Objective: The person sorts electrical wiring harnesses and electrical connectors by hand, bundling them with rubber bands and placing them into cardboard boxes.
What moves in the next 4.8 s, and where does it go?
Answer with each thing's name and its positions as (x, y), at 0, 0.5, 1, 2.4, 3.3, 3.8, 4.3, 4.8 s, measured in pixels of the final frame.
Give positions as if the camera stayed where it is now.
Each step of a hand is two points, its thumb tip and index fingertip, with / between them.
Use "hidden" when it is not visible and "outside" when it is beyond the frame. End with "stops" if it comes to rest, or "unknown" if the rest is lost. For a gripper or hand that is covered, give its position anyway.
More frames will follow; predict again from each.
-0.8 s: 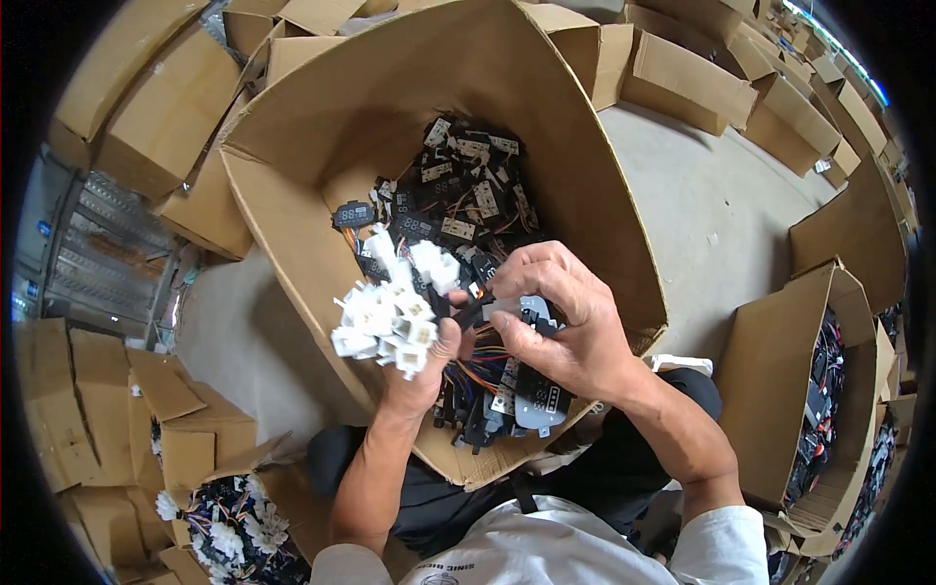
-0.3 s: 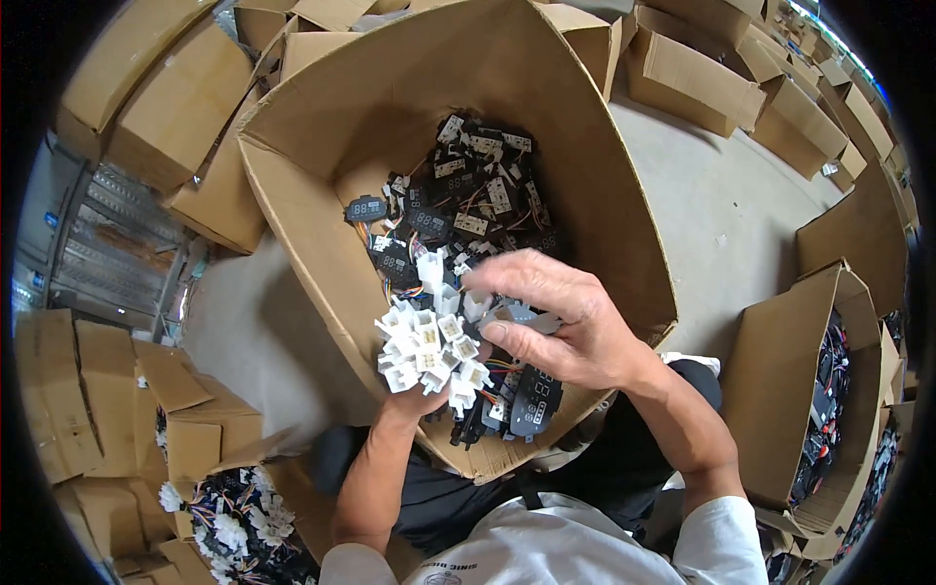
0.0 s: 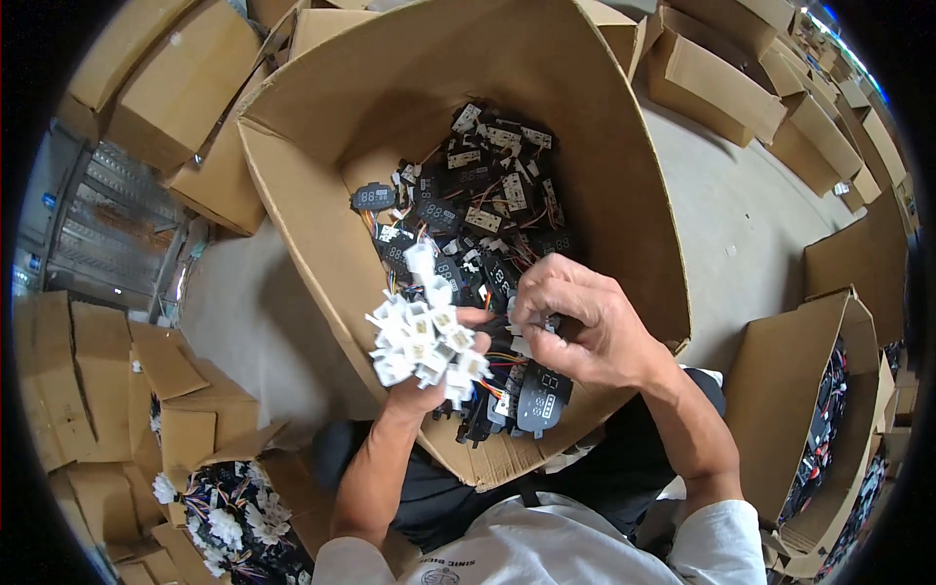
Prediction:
bundle of wiring harnesses with white connectors: (430, 336) (446, 321) (441, 315) (434, 325) (438, 317) (434, 327) (445, 343) (457, 351)
left hand: (464, 345)/(474, 312) (469, 336)/(471, 308) (478, 337)/(478, 307) (479, 345)/(473, 301) (484, 333)/(483, 304) (476, 341)/(476, 303) (463, 347)/(474, 302) (468, 357)/(492, 320)
right hand: (535, 334)/(525, 319) (512, 346)/(500, 308) (509, 362)/(488, 311) (503, 349)/(494, 291) (485, 375)/(470, 336) (475, 390)/(475, 354) (481, 389)/(483, 364) (470, 411)/(491, 356)

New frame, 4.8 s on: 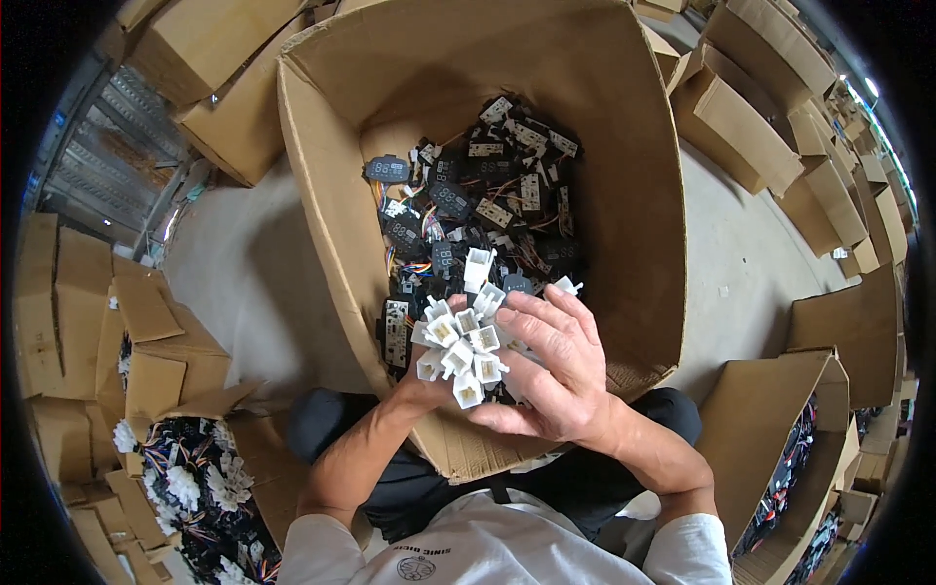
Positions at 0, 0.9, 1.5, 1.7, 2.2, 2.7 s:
bundle of wiring harnesses with white connectors: (465, 342) (475, 344) (480, 355) (484, 354) stops
left hand: (472, 350)/(501, 317) (503, 356)/(500, 325) (500, 369)/(489, 319) (500, 368)/(495, 330) (509, 371)/(502, 355) (515, 375)/(511, 347)
right hand: (474, 406)/(505, 354) (505, 398)/(507, 347) (500, 426)/(502, 319) (502, 428)/(503, 321) (510, 451)/(515, 367) (506, 443)/(512, 367)

